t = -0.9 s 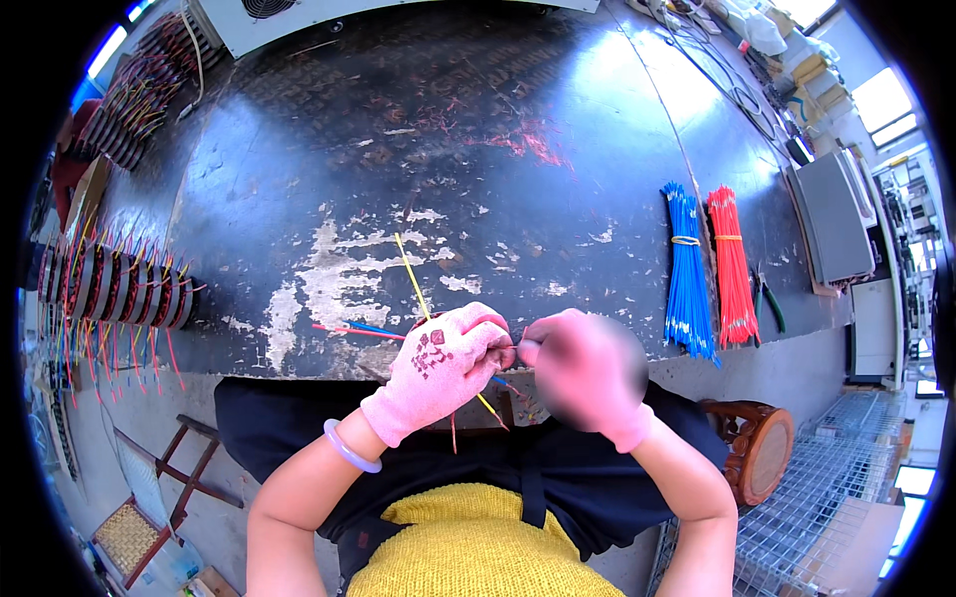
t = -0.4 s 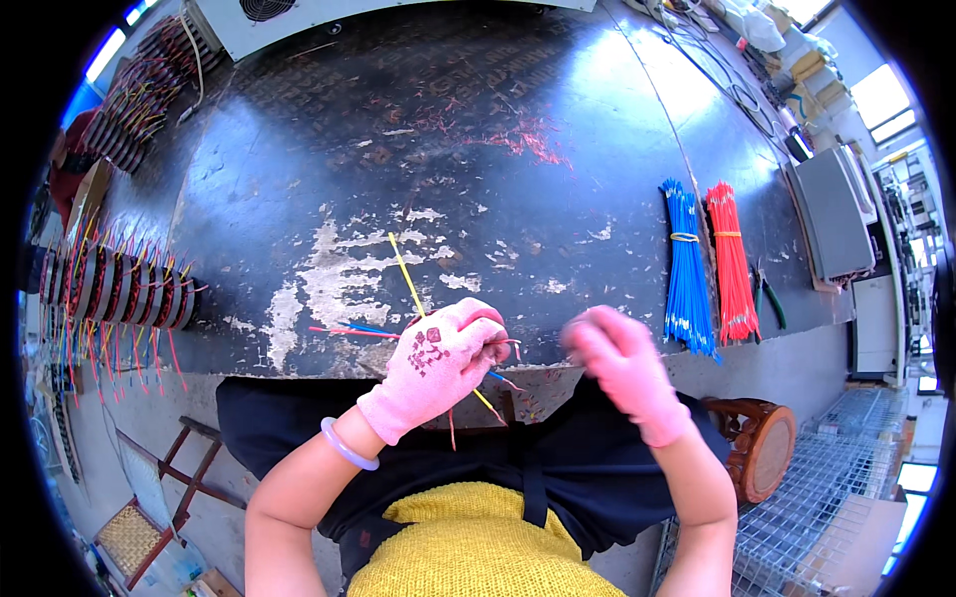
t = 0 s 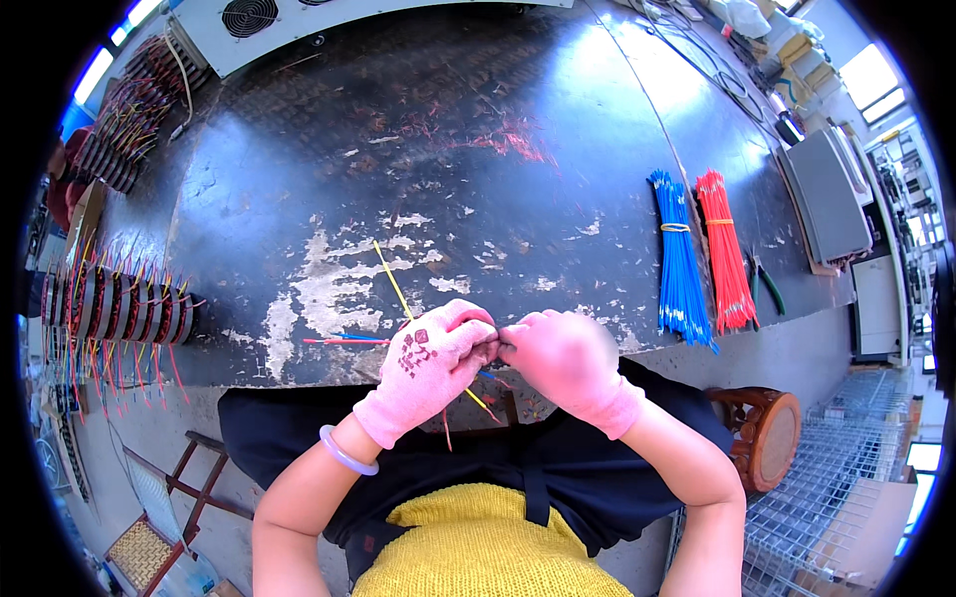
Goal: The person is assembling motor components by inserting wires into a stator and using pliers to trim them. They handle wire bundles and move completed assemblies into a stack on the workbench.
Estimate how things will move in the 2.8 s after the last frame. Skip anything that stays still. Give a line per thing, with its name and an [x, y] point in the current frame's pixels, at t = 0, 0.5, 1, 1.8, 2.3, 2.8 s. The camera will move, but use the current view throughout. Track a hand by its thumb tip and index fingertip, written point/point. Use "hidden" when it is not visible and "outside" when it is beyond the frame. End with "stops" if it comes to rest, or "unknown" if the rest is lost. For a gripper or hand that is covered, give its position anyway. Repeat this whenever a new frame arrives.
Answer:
round stator with coloured lead wires: [462, 351] [462, 354] [460, 354] [441, 354] [435, 353] [397, 323]
left hand: [477, 350]/[490, 339] [485, 353]/[490, 341] [488, 356]/[488, 343] [469, 352]/[473, 324] [433, 401]/[461, 314] [411, 368]/[406, 272]
right hand: [504, 362]/[508, 344] [508, 361]/[510, 340] [510, 353]/[511, 346] [514, 351]/[489, 335] [738, 268]/[770, 258] [765, 268]/[751, 272]

